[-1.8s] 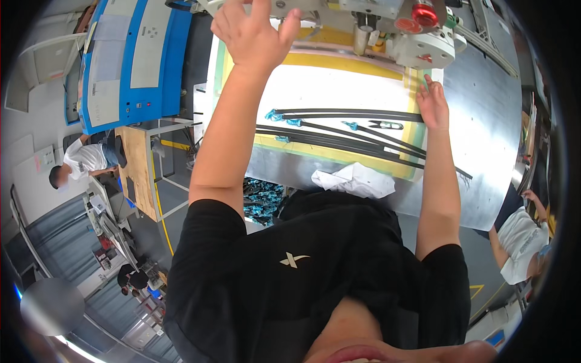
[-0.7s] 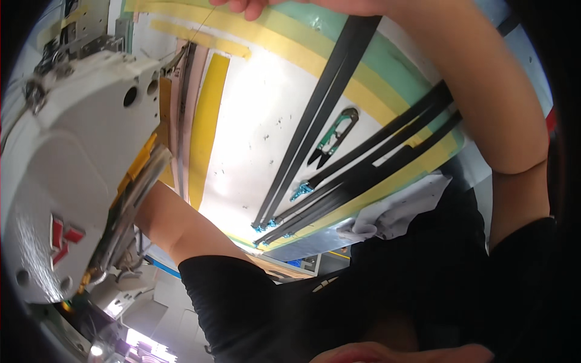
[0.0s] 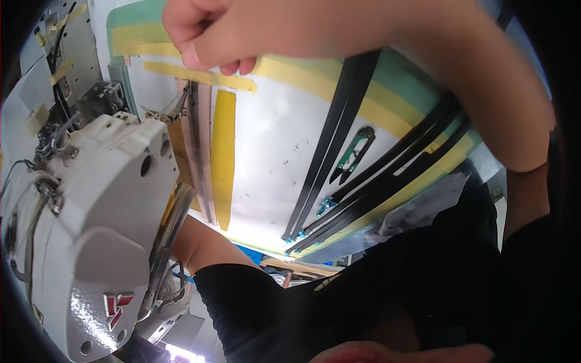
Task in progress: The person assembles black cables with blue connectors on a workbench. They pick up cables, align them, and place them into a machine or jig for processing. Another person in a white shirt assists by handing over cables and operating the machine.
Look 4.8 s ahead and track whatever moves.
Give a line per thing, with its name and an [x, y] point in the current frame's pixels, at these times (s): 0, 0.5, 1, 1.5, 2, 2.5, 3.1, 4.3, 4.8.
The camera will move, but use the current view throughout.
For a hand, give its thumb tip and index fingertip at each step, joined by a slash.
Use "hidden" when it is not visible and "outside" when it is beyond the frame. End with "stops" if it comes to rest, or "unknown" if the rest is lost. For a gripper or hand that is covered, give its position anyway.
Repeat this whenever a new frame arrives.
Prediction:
right hand: [218, 46]/[235, 56] [210, 58]/[211, 44] [223, 67]/[236, 55] [229, 41]/[238, 34] [235, 38]/[244, 39] [118, 24]/[155, 40] [195, 22]/[201, 6] [212, 23]/outside outside

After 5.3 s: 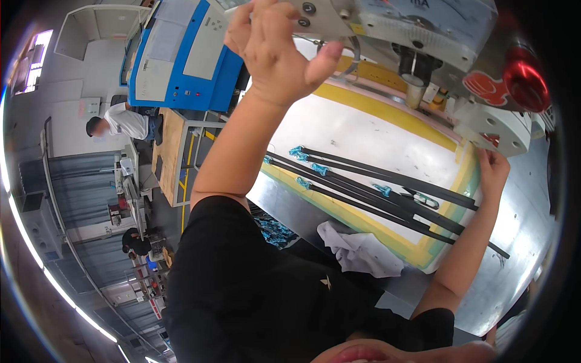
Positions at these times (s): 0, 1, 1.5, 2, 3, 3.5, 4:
black zipper strip with blue end: [447, 223] [447, 223] [447, 223] [447, 223] [486, 241] hidden [323, 359]
left hand: [343, 37]/[298, 5] [391, 150]/[408, 123] [394, 151]/[413, 125] [392, 149]/[410, 121] [380, 140]/[392, 111] [457, 231]/[477, 196] [348, 346]/[438, 297]
right hand: [483, 149]/[486, 159] [479, 139]/[476, 135] [465, 183]/[461, 179] [438, 275]/[446, 266] [504, 265]/[506, 264] unknown

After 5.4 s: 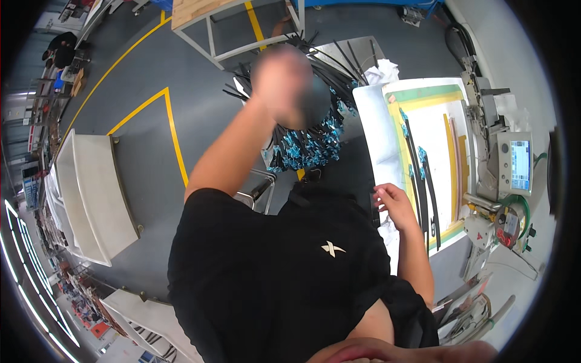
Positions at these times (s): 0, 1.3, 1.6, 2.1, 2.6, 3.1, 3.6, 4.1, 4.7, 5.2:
left hand: [289, 57]/[292, 57] outside outside [332, 82]/[335, 73] [388, 113]/[382, 91] [390, 120]/[385, 96] [390, 119]/[389, 98] [396, 158]/[405, 141] [430, 189]/[438, 183] [387, 224]/[395, 226]
right hand: [379, 189]/[374, 190] [347, 123]/[350, 113] [346, 123]/[349, 112] [343, 114]/[346, 105] [466, 152]/[475, 152] [490, 147]/[498, 146] [415, 215]/[435, 205] [431, 216]/[447, 215] [427, 234]/[440, 234] [430, 238]/[440, 238]

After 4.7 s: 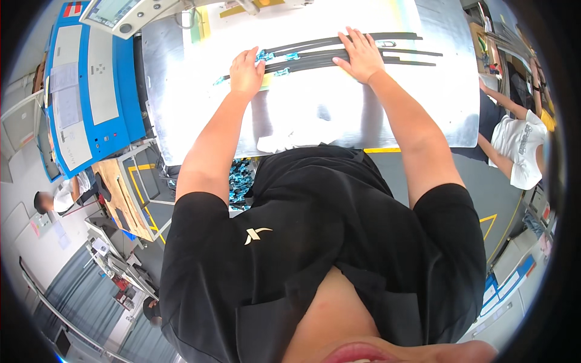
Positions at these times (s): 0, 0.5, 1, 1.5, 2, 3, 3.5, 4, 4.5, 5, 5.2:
pair of black zipper strips with blue ends: [331, 41] [331, 41] [331, 41] [331, 41] [331, 41] [331, 41] [331, 41] [331, 41] [352, 45] [341, 38] [343, 39]
white cloth rag: [295, 134] [312, 130] [234, 124] [246, 113] [242, 114] [234, 115] stops
left hand: [264, 63]/[256, 49] [292, 138]/[300, 124] [226, 121]/[216, 113] [278, 105]/[268, 87] [293, 100]/[294, 74] [305, 114]/[304, 87] [311, 113]/[308, 89] [274, 55]/[270, 44] [283, 54]/[281, 51] [266, 44]/[263, 38] [235, 94]/[229, 82]
right hand: [337, 57]/[342, 33] [342, 56]/[348, 33] [342, 55]/[349, 32] [342, 54]/[348, 34] [425, 117]/[440, 113] [423, 132]/[437, 126] [427, 135]/[442, 129] [374, 78]/[381, 70] [377, 62]/[392, 52] [362, 63]/[375, 51] [340, 65]/[350, 53]

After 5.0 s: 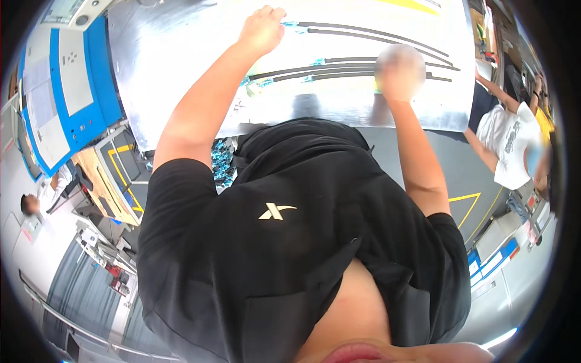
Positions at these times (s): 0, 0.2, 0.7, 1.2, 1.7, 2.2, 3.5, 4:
bunch of black zipper strips with blue ends: [345, 70] [345, 70] [345, 70] [345, 70] [345, 70] [354, 78] [340, 68] [330, 58]
white cloth rag: [238, 111] [238, 111] [223, 162] [232, 169] hidden hidden hidden hidden
left hand: [282, 29]/[279, 21] [243, 87]/[234, 73] [217, 184]/[214, 181] [223, 171]/[218, 169] [273, 103]/[266, 102] [211, 117]/[207, 119] [256, 84]/[246, 70] [294, 77]/[280, 73]
right hand: [387, 62]/[402, 51] [368, 64]/[379, 52] [346, 55]/[349, 42] [367, 72]/[371, 66] [357, 79]/[359, 73] [349, 90]/[350, 79] [352, 79]/[354, 69] [372, 99]/[376, 90]

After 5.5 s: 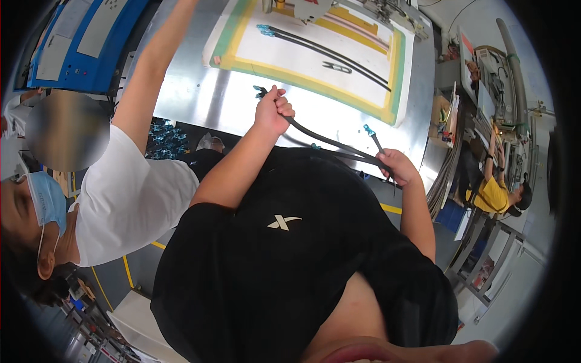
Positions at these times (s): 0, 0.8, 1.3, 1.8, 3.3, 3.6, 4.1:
bunch of black zipper strips with blue ends: [327, 142] [341, 141] [316, 145] [310, 136] [266, 71] [258, 63] [256, 57]
left hand: [273, 85]/[280, 92] [289, 89]/[292, 95] [288, 101]/[288, 104] [280, 100]/[283, 104] [256, 45]/[268, 52] [252, 33]/[263, 40] [237, 26]/[242, 33]
right hand: [379, 155]/[377, 161] [395, 143]/[391, 141] [379, 129]/[380, 130] [338, 146]/[336, 141] [267, 35]/[274, 41] [256, 51]/[269, 58] [256, 77]/[267, 74]

